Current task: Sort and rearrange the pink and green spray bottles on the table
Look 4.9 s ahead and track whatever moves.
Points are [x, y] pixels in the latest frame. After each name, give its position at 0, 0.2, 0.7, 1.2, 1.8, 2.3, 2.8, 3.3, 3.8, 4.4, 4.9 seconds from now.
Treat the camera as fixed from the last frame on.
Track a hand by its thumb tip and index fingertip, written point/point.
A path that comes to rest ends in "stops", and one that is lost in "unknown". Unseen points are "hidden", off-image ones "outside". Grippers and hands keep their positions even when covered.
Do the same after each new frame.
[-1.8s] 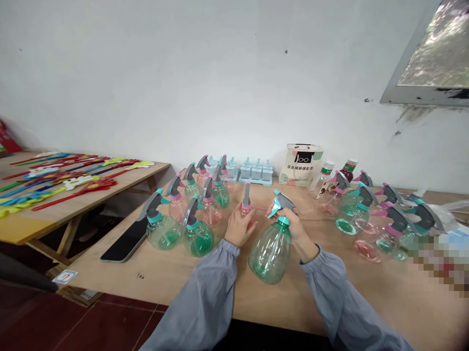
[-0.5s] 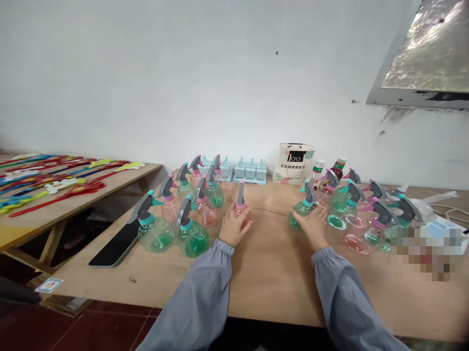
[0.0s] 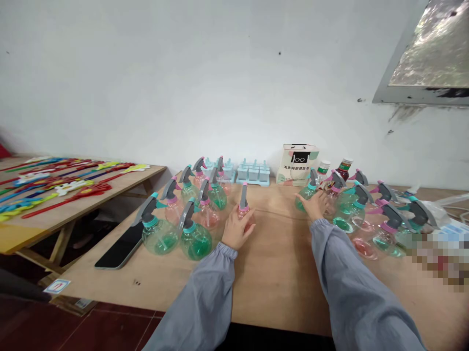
pink spray bottle: [243, 213] [242, 213] [267, 224] [278, 234] [276, 241] [271, 247] [265, 243] [273, 244] [322, 218] stops
green spray bottle: [195, 238] [195, 238] [195, 238] [197, 238] [240, 211] [241, 211] [241, 211] [241, 211] [241, 212] [241, 212] [257, 220]
left hand: [252, 224]/[252, 209] [252, 223]/[254, 209] [275, 253]/[276, 237] [189, 237]/[173, 235] [244, 212]/[232, 201] [243, 213]/[233, 201] [243, 214]/[232, 201] [244, 214]/[233, 200] [244, 214]/[233, 200] [244, 214]/[234, 201] [264, 230]/[253, 212]
right hand: [298, 189]/[316, 191] [296, 194]/[322, 192] [258, 209]/[261, 197] [278, 207]/[273, 205] [277, 212]/[270, 211] [272, 217]/[268, 218] [270, 216]/[266, 213] [278, 214]/[275, 215] [326, 197]/[329, 203] [325, 198]/[355, 183] [248, 215]/[261, 193]

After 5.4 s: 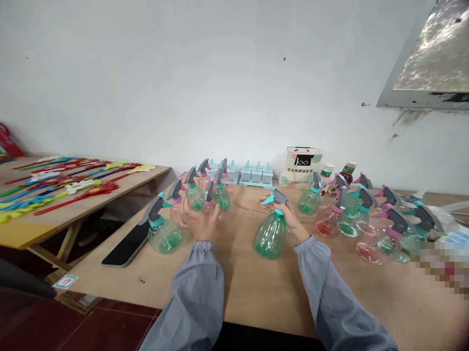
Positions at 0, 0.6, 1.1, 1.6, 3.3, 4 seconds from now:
green spray bottle: [270, 232] [274, 240] [272, 238] [270, 238] [346, 241] [346, 241]
pink spray bottle: [210, 212] [234, 212] [235, 212] [235, 213] [237, 216] [256, 224]
left hand: [216, 204]/[187, 198] [240, 215]/[232, 206] [240, 215]/[231, 206] [241, 215]/[232, 205] [247, 219]/[234, 207] [237, 209]/[225, 197]

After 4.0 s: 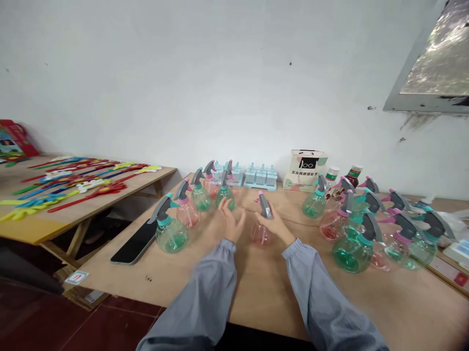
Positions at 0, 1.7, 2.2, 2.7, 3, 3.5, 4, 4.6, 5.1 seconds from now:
pink spray bottle: [262, 226] [265, 233] [263, 234] [288, 214] [293, 205] [294, 198] stops
green spray bottle: [225, 196] hidden [238, 210] [239, 210] [240, 210] [240, 210] [261, 226] [268, 228] [269, 238]
pink spray bottle: [230, 178] [230, 178] [230, 178] [230, 178] [230, 178] [230, 178] [230, 178] [231, 182] [236, 209]
right hand: [256, 214]/[256, 201] [267, 203]/[265, 207] [264, 206]/[262, 205] [283, 195]/[286, 194] [290, 185]/[297, 181] [287, 188]/[312, 177] [254, 212]/[261, 197] [260, 213]/[260, 202] [268, 210]/[264, 205]

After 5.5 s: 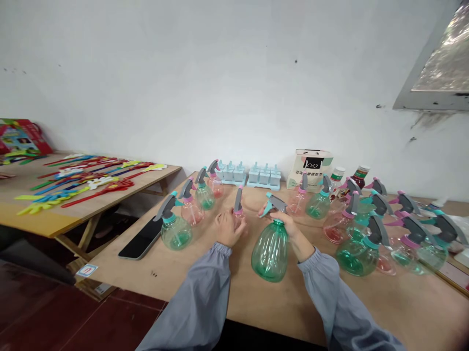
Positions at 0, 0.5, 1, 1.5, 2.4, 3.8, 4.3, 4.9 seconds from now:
green spray bottle: [270, 246] [267, 242] [264, 241] [292, 228] [306, 217] stops
pink spray bottle: [237, 215] [236, 215] [237, 215] [237, 216] [241, 218] [267, 238] [270, 242] [266, 243]
green spray bottle: [175, 229] [175, 229] [175, 229] [175, 229] [175, 229] [235, 220] stops
right hand: [270, 214]/[266, 212] [268, 215]/[265, 214] [267, 212]/[265, 209] [290, 206]/[290, 203] [296, 229]/[307, 210] [267, 205]/[260, 206] [269, 215]/[268, 217] [265, 215]/[266, 217]

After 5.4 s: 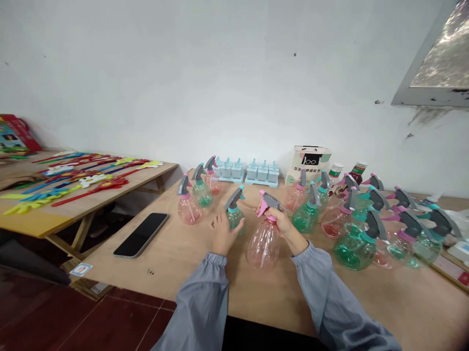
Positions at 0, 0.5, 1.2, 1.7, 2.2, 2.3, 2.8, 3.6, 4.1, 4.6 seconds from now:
pink spray bottle: [264, 239] [309, 250] [319, 235] stops
green spray bottle: [234, 216] [235, 217] [236, 219] [247, 226] [261, 230] [259, 232] [262, 243] [258, 244] [263, 222] [268, 209]
pink spray bottle: [188, 206] [188, 206] [188, 206] [188, 206] [188, 205] [188, 205] [220, 211] stops
left hand: [240, 219]/[227, 208] [240, 219]/[227, 207] [235, 219]/[228, 209] [248, 228]/[239, 218] [197, 195]/[167, 186] [199, 198]/[178, 189] [229, 212]/[219, 207] stops
right hand: [264, 211]/[261, 211] [307, 224]/[307, 215] [323, 245]/[353, 235] [234, 213]/[243, 194] [261, 203]/[253, 195] [259, 204]/[251, 197] [253, 212]/[249, 210] [244, 217]/[245, 215] [255, 199]/[259, 194] [256, 212]/[275, 200]

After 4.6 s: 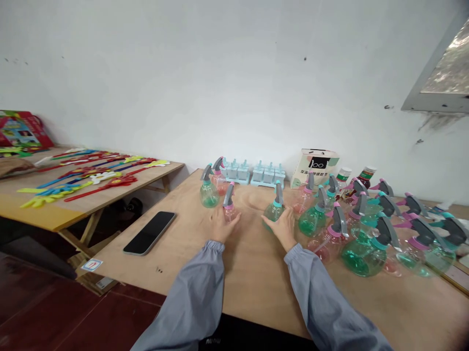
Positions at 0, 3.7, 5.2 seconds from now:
green spray bottle: [275, 212] [283, 192] [283, 192]
pink spray bottle: [228, 212] [267, 238] [287, 215]
green spray bottle: [208, 191] [233, 210] [253, 237]
left hand: [237, 213]/[228, 208] [240, 217]/[227, 208] [249, 236]/[248, 222]
right hand: [263, 214]/[282, 203] [264, 206]/[265, 210] [241, 220]/[253, 200]

